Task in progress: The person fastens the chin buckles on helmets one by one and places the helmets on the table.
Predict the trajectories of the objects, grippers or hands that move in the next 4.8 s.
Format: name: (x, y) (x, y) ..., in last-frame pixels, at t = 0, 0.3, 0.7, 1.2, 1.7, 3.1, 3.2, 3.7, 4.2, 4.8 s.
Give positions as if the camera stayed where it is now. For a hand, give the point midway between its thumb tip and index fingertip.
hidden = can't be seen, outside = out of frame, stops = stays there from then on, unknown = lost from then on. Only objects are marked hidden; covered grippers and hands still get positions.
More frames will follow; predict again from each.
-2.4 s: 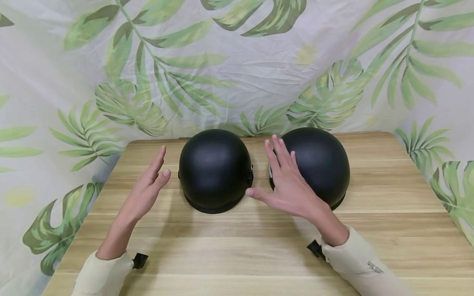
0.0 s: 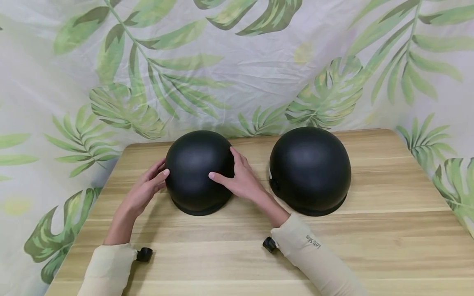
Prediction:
black helmet with chin strap: (200, 173) (200, 172) (197, 170) (196, 170) (196, 169) (193, 164) stops
left hand: (160, 163) (161, 163) (157, 158) (157, 157) (157, 156) (148, 154) (148, 153) (145, 152) (143, 151) (149, 152)

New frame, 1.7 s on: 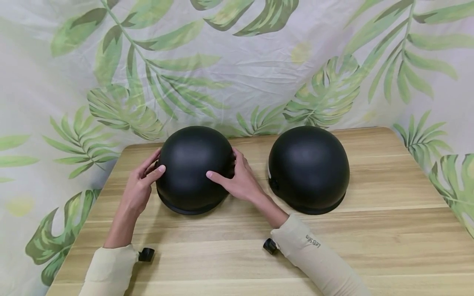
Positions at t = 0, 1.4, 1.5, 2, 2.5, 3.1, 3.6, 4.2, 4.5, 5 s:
black helmet with chin strap: (196, 169) (192, 164) (192, 164) (190, 164) (190, 163) (192, 161) (200, 160) (201, 161) stops
left hand: (156, 157) (147, 155) (147, 154) (144, 153) (142, 152) (148, 153) (177, 165) (186, 170) (192, 174) (174, 164)
right hand: (213, 159) (216, 154) (216, 154) (214, 156) (215, 154) (215, 153) (214, 154) (216, 150) (216, 148) (219, 152)

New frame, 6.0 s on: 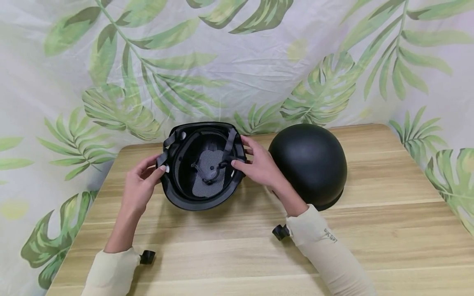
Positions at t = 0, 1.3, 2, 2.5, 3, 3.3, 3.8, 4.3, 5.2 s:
left hand: (158, 160) (148, 165) (149, 162) (150, 160) (152, 157) (150, 153) (139, 147) (134, 146) (134, 146)
right hand: (228, 147) (221, 140) (193, 155) (185, 169) (186, 173) (185, 175) (186, 174) (187, 169) (188, 168)

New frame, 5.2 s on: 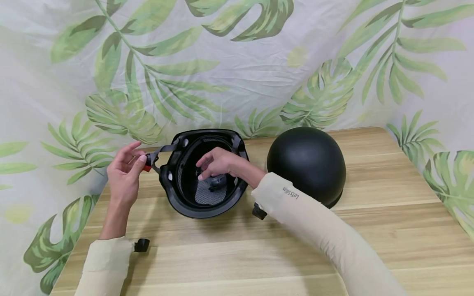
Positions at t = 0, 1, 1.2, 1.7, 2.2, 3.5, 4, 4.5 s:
left hand: (137, 150) (144, 150) (144, 150) (142, 148) (147, 143) (163, 144) (175, 145) (170, 138)
right hand: (190, 172) (196, 178) (197, 177) (193, 174) (194, 171) (198, 158) (202, 161) (202, 163)

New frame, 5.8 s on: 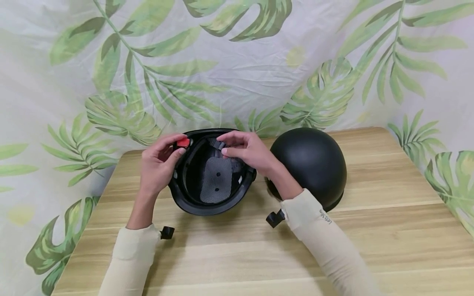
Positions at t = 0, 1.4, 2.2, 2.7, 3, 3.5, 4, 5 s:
left hand: (177, 144) (188, 153) (191, 158) (191, 158) (190, 156) (189, 158) (193, 160) (195, 166)
right hand: (212, 145) (206, 147) (206, 152) (205, 153) (205, 154) (206, 154) (202, 157) (205, 162)

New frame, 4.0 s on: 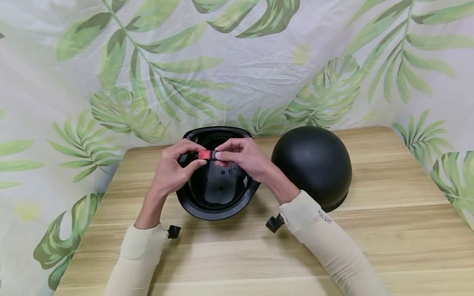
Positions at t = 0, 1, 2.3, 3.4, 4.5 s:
left hand: (197, 158) (200, 164) (202, 166) (192, 155) (178, 157)
right hand: (207, 154) (210, 159) (217, 164) (226, 155) (244, 153)

